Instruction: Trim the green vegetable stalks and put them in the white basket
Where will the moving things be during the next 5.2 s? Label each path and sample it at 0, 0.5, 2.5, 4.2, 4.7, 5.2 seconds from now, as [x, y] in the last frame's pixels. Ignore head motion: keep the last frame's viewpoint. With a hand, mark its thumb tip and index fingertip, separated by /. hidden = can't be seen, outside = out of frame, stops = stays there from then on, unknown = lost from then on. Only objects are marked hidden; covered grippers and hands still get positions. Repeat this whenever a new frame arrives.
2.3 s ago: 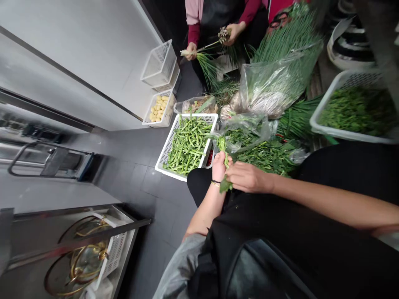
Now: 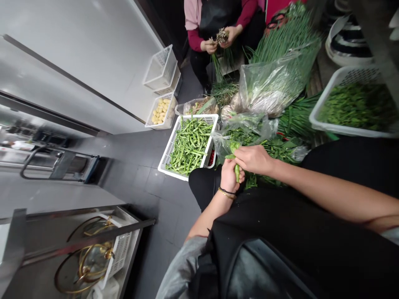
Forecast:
bunch of leafy green stalks: hidden hidden hidden [235, 119] [224, 124] [230, 134]
left hand: [234, 157]/[233, 162] [232, 155]/[234, 160] [221, 147]/[221, 144] [229, 130]/[233, 122] [227, 134]/[239, 124] [241, 148]/[242, 144]
right hand: [233, 163]/[239, 166] [232, 151]/[239, 154] [239, 157]/[236, 157] unknown

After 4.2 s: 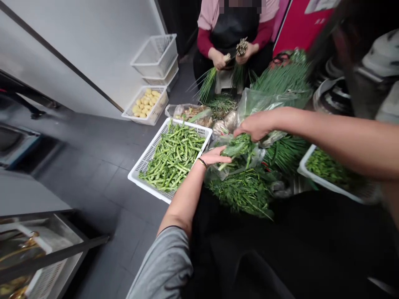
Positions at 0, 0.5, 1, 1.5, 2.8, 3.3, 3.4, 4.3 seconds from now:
bunch of leafy green stalks: [239, 150] [234, 162] [238, 176] [233, 173] hidden [216, 182] [213, 184] [222, 188]
left hand: [233, 163]/[234, 150] [240, 181]/[249, 164] [251, 199]/[247, 188] [233, 195]/[228, 188] unknown

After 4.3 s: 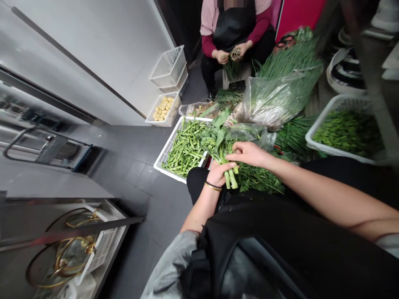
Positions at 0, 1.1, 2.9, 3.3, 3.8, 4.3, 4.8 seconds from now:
bunch of leafy green stalks: [222, 152] [217, 154] [224, 154] [224, 152] [226, 156] [215, 158] [225, 160]
left hand: [236, 164]/[231, 158] [230, 163]/[226, 158] [232, 159]/[229, 157] [237, 165]/[231, 158] [227, 163]/[230, 162] [218, 158]/[218, 157] [230, 163]/[228, 160]

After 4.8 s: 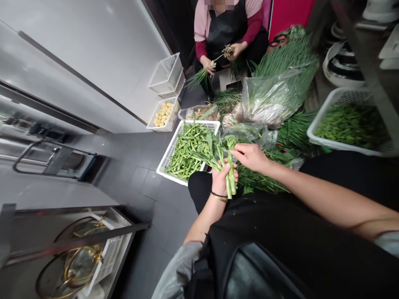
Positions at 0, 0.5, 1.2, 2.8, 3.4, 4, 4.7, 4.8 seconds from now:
bunch of leafy green stalks: [225, 162] [229, 162] [229, 159] hidden [225, 155] [223, 159] [217, 162] [211, 161]
right hand: [229, 156]/[237, 162] [234, 149]/[241, 155] [236, 153]/[243, 155] [271, 146]/[271, 138] [231, 159]/[234, 161] [232, 164]/[234, 167] [259, 185]/[259, 184] [273, 183]/[273, 181]

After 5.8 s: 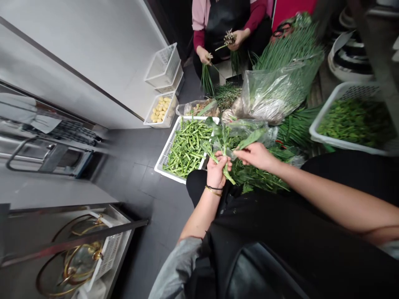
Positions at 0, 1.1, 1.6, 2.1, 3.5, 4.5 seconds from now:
bunch of leafy green stalks: [221, 152] [230, 155] [231, 161] [231, 163] [170, 145] [234, 159]
left hand: [229, 157]/[222, 155] [234, 160]/[230, 155] [234, 161]/[231, 157] [236, 162]/[231, 158] [182, 146]/[179, 146] [232, 156]/[233, 161]
right hand: [232, 155]/[236, 160] [231, 158]/[238, 159] [231, 157]/[238, 160] [233, 166]/[234, 165] [274, 177]/[272, 173] [233, 159]/[240, 161]

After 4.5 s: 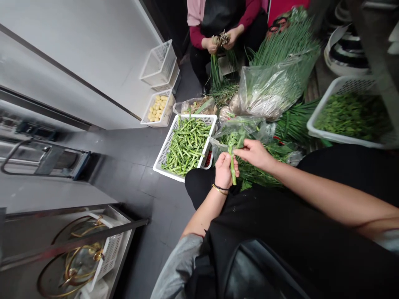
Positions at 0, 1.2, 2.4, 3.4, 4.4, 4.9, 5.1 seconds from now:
bunch of leafy green stalks: hidden hidden hidden [241, 140] [224, 137] [224, 155] [221, 142]
clear plastic bag of leafy greens: [244, 132] [244, 132] [238, 133] [232, 128] [242, 127] stops
left hand: [230, 152]/[231, 158] [233, 156]/[236, 160] [217, 142]/[219, 143] [217, 148]/[216, 146] [224, 125]/[227, 125] [208, 139]/[219, 135] [227, 143]/[222, 131]
right hand: [232, 156]/[238, 158] [231, 152]/[237, 156] [241, 157]/[239, 157] [247, 143]/[248, 139] [228, 143]/[228, 131] [264, 126]/[260, 131] [260, 140]/[252, 141]

